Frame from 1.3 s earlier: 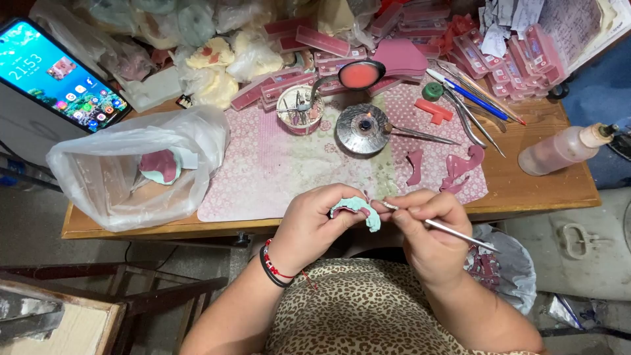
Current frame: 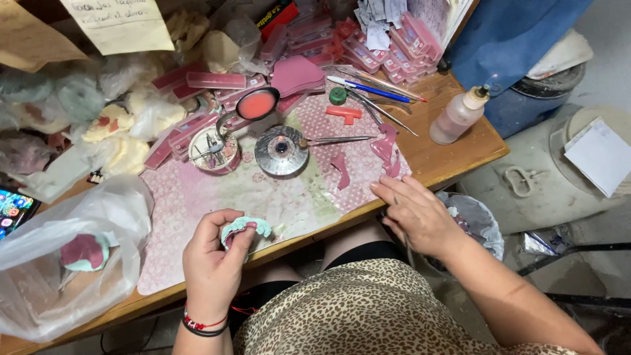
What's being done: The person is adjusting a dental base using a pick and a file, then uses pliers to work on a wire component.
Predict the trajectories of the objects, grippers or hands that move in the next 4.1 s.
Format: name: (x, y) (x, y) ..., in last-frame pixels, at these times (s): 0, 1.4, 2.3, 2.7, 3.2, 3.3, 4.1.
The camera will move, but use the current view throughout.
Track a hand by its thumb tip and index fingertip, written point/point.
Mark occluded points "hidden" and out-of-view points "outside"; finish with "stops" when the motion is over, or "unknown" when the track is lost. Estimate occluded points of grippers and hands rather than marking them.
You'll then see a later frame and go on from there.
mint dental model with pink base: (246, 226) (268, 221) (290, 205) (289, 211) (274, 219) (276, 216) (275, 205)
metal scalpel: (408, 247) (336, 240) (367, 242) (364, 240) (460, 202) (471, 176) (376, 240)
plastic alcohol torch bottle: (458, 115) (458, 115) (458, 115) (458, 115) (458, 115) (458, 115) (341, 211)
left hand: (250, 229)/(240, 218) (274, 220)/(267, 201) (281, 212)/(268, 197) (289, 218)/(265, 211) (282, 223)/(271, 208) (287, 223)/(274, 203) (268, 217)/(267, 186)
right hand: (383, 217)/(383, 205) (288, 231)/(317, 227) (317, 225)/(345, 216) (321, 229)/(349, 222) (444, 160)/(468, 181) (458, 140)/(493, 151) (327, 234)/(368, 220)

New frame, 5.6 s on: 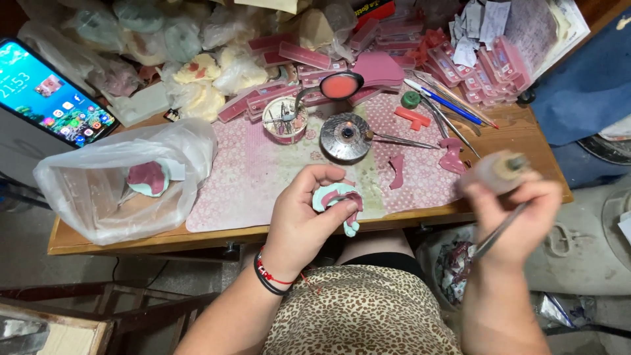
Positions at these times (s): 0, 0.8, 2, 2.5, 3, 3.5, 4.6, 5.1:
mint dental model with pink base: (340, 196) (344, 203) (338, 206) (338, 208) (340, 219) (344, 214) stops
metal scalpel: (503, 227) (553, 245) (392, 268) (397, 268) (417, 269) (413, 273) (409, 268) (407, 273)
plastic alcohol torch bottle: (495, 174) (531, 154) stops
left hand: (354, 205)/(342, 179) (354, 206)/(360, 191) (348, 212)/(356, 197) (344, 211)/(352, 198) (347, 222)/(353, 206) (355, 217)/(357, 203) (349, 219)/(357, 205) (352, 215)/(358, 199)
right hand: (473, 185)/(518, 195) (569, 214)/(548, 185) (355, 239)/(368, 245) (359, 240)/(370, 244) (365, 236)/(371, 237) (365, 244)/(383, 252) (368, 243)/(376, 248) (362, 238)/(380, 245)

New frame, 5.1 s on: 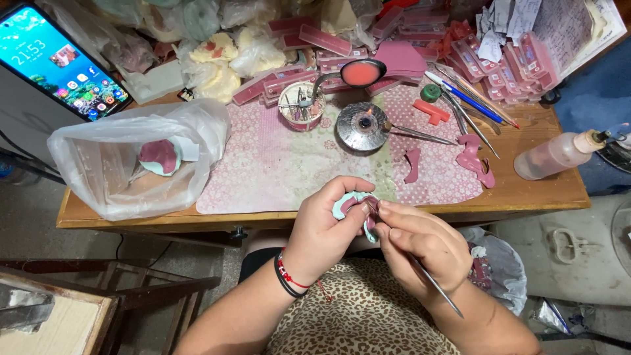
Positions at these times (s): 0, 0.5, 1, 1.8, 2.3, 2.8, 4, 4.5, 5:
metal scalpel: (421, 268) (408, 268) (423, 255) (408, 272) (429, 266) (414, 271) (412, 264) stops
left hand: (365, 207)/(372, 191) (359, 207)/(368, 192) (363, 207)/(368, 195) (361, 205)/(366, 191) (365, 205)/(368, 192) (367, 204)/(367, 190) (361, 198)/(361, 183) stops
right hand: (376, 230)/(394, 238) (372, 232)/(381, 234) (381, 232)/(385, 230) (373, 232)/(381, 235) (383, 232)/(399, 238) (378, 228)/(393, 239) (375, 220)/(391, 231) (374, 223)/(388, 231) (375, 224)/(384, 230)

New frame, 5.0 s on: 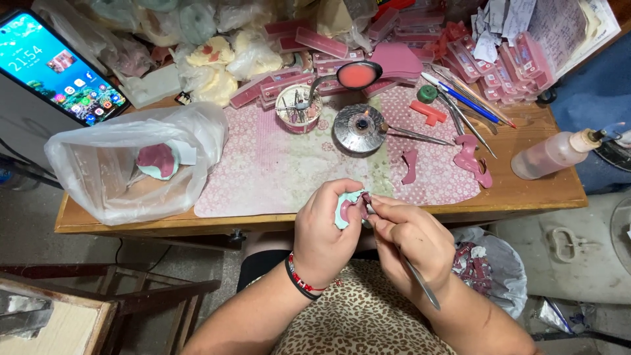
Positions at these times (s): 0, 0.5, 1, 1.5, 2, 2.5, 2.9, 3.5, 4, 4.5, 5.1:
mint dental model with pink base: (353, 202) (353, 195) (354, 200) (350, 200) (349, 192) (348, 193) (348, 195) (339, 195) stops
metal scalpel: (406, 262) (408, 263) (401, 268) (398, 265) (404, 258) (395, 260) (388, 259) (395, 261) (415, 257) (444, 243) (372, 243)
left hand: (349, 206)/(354, 186) (356, 196)/(354, 179) (355, 203)/(356, 183) (348, 202)/(350, 183) (353, 191)/(349, 177) (352, 193)/(347, 178) (349, 199)/(347, 180) (345, 192)/(339, 180) (347, 197)/(344, 182) (350, 197)/(348, 183) (343, 194)/(342, 178)
right hand: (370, 225)/(379, 231) (372, 220)/(385, 231) (367, 221)/(376, 227) (366, 223)/(372, 229) (369, 220)/(379, 228) (362, 216)/(377, 229) (357, 212)/(367, 222) (362, 220)/(372, 232) (366, 222)/(373, 232) (395, 223)/(401, 222) (355, 198)/(363, 225)

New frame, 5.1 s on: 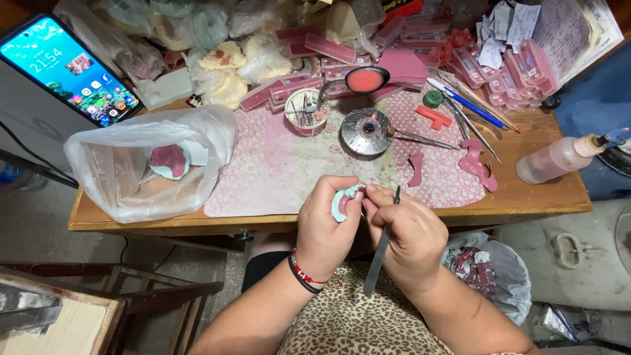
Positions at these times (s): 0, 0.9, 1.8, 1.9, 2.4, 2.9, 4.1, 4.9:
mint dental model with pink base: (348, 197) (352, 204) (365, 213) (356, 202) (328, 166) (324, 155) stops
metal scalpel: (383, 242) (449, 233) (542, 275) (518, 265) (432, 204) (442, 231) (559, 278) (429, 221)
small curved pink wax strip: (416, 169) (416, 169) (416, 169) (416, 169) (426, 162) (403, 194) (408, 180) (381, 179)
left hand: (353, 194)/(352, 178) (357, 203)/(357, 190) (369, 216)/(365, 201) (354, 205)/(359, 188) (318, 173)/(322, 152) (383, 200)/(384, 174) (377, 189)/(380, 193) (349, 182)/(358, 173)
right hand: (366, 198)/(373, 224) (417, 191)/(442, 199) (518, 230)/(533, 251) (492, 223)/(506, 246) (417, 177)/(438, 186) (406, 202)/(434, 217) (547, 238)/(559, 267) (381, 195)/(406, 202)

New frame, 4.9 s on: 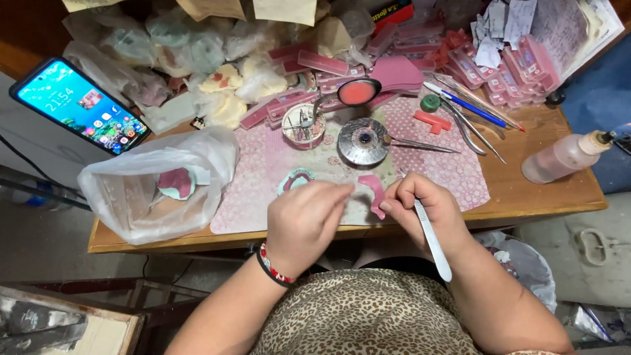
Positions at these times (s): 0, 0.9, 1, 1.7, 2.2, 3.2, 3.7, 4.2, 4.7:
metal scalpel: (428, 232) (440, 198) (443, 198) (442, 200) (442, 201) (487, 220) (437, 243) (439, 239) (431, 247)
small curved pink wax strip: (375, 193) (369, 135) (373, 134) (362, 128) (359, 130) (407, 191) (408, 193) (402, 192) hidden
left hand: (344, 198)/(352, 188) (350, 136)/(349, 151) (353, 134)/(352, 146) (341, 130)/(345, 140) (337, 129)/(339, 140) (391, 183)/(383, 189) (405, 207)/(404, 199) (408, 226)/(404, 201) (409, 208)/(403, 203)
right hand: (378, 207)/(404, 214) (400, 165)/(422, 179) (401, 166)/(423, 180) (403, 167)/(425, 181) (403, 167)/(424, 182) (458, 179)/(479, 205) (411, 212)/(428, 232) (421, 210)/(431, 228) (419, 213)/(427, 235)

